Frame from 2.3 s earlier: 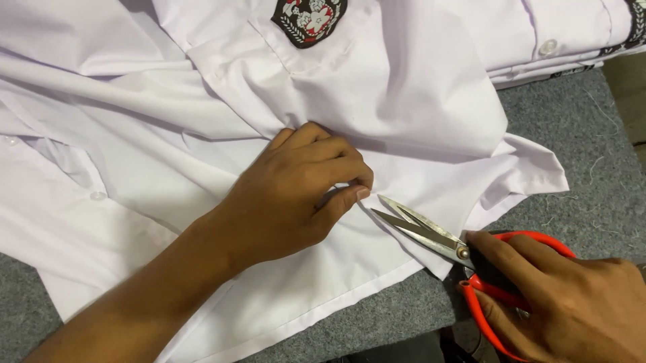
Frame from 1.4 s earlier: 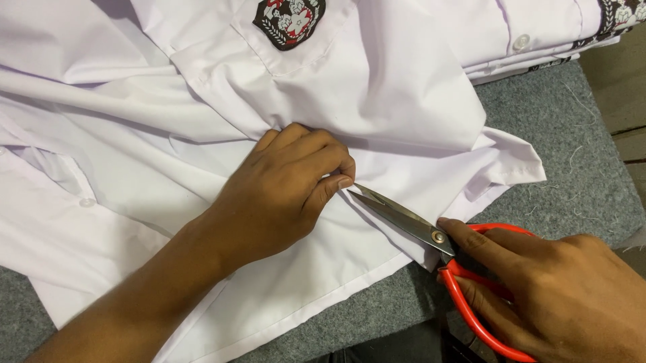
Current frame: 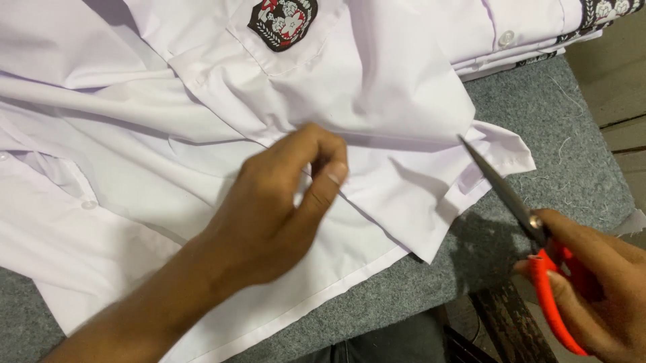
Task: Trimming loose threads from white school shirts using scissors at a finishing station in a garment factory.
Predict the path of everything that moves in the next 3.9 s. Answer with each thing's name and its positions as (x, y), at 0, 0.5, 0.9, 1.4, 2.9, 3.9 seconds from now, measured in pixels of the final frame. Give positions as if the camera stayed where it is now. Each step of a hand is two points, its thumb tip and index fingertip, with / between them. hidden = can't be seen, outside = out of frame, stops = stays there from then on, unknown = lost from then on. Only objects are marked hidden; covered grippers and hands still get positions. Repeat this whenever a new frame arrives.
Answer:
red-handled scissors: (537, 234) (548, 273) (512, 341) (471, 342) (461, 346) (452, 351)
unbuttoned white school shirt: (242, 121) (242, 121) (241, 124) (252, 116) (260, 123) (258, 125)
left hand: (337, 168)/(336, 177) outside/(368, 342) (391, 242)/(424, 233) (429, 238)/(411, 243) (413, 254)/(400, 264) (404, 271)/(400, 268)
right hand: (529, 273)/(532, 218) (553, 303)/(555, 253) (509, 362)/(484, 358) (490, 362)/(442, 350) outside/(442, 352) outside/(432, 354)

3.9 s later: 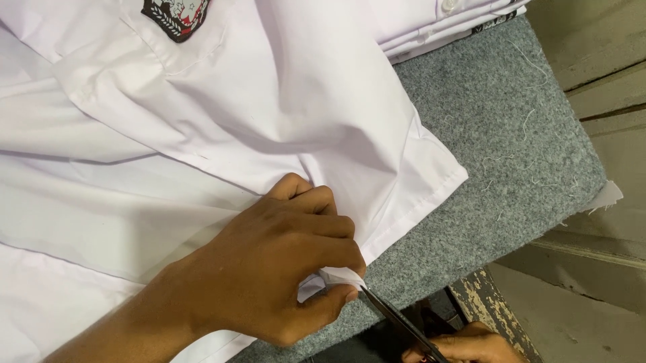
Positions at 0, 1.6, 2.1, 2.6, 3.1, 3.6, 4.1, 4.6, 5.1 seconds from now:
red-handled scissors: (426, 349) hidden hidden (422, 353) (441, 349) (460, 328) (458, 323) (457, 320) (465, 309)
left hand: (351, 292)/(348, 287) (361, 286)/(361, 286) (356, 304)/(355, 297) (353, 304)/(355, 298) (355, 307)/(349, 297) (332, 344)/(296, 276) (272, 167)/(271, 188) (199, 100)/(195, 94) (379, 224)/(373, 214)

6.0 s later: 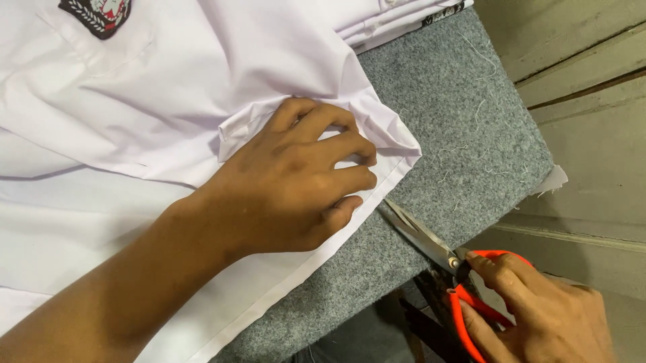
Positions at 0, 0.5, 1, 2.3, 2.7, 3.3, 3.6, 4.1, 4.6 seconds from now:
red-handled scissors: (457, 272) (446, 276) (441, 275) (477, 271) (461, 275) (435, 271) (445, 268) stops
unbuttoned white school shirt: (126, 146) (128, 147) (133, 147) (71, 167) stops
left hand: (353, 196)/(359, 187) (356, 193)/(351, 195) (368, 186)/(357, 192) outside outside (351, 218)/(371, 198) (352, 211)/(375, 198) (367, 206)/(367, 207) (362, 200)/(361, 211)
right hand: (460, 294)/(469, 260) (452, 302)/(455, 266) (453, 301)/(453, 269) (468, 290)/(487, 256) (458, 298)/(465, 259) (441, 307)/(446, 265) (448, 295)/(463, 262) (447, 305)/(458, 264) (441, 303)/(464, 264)

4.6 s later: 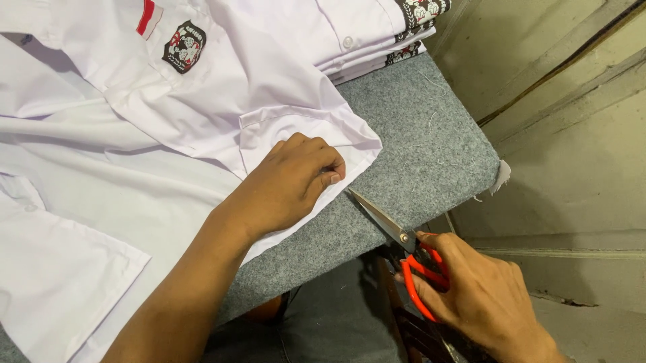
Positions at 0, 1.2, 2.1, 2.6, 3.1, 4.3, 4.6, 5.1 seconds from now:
red-handled scissors: (408, 245) (402, 237) (403, 233) (410, 237) (414, 236) (403, 235) (402, 234) (432, 228)
left hand: (333, 175)/(333, 184) (335, 179)/(335, 183) (329, 175)/(334, 181) (328, 184)/(342, 183) (332, 187)/(343, 183) (340, 178)/(338, 184) (341, 178)/(338, 184) (323, 154)/(326, 163)
right hand: (408, 275)/(428, 243) (409, 268)/(417, 231) (417, 266)/(419, 229) (418, 265)/(424, 231) (420, 262)/(426, 229) (409, 264)/(418, 227) (410, 264)/(417, 228) (441, 260)/(446, 222)

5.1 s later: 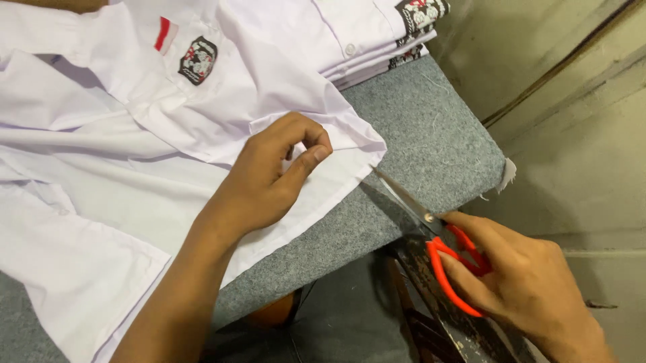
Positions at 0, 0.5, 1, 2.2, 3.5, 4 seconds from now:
red-handled scissors: (435, 225) (437, 259) (433, 254) (351, 281) (360, 256) (363, 253)
left hand: (324, 155)/(327, 163) (323, 317)/(325, 311) (332, 237)/(325, 234) (291, 317)/(246, 273) outside outside
right hand: (443, 257)/(448, 219) (427, 282)/(440, 249) (425, 275)/(431, 243) (364, 305)/(357, 265) (370, 286)/(374, 248) (371, 285)/(376, 246)

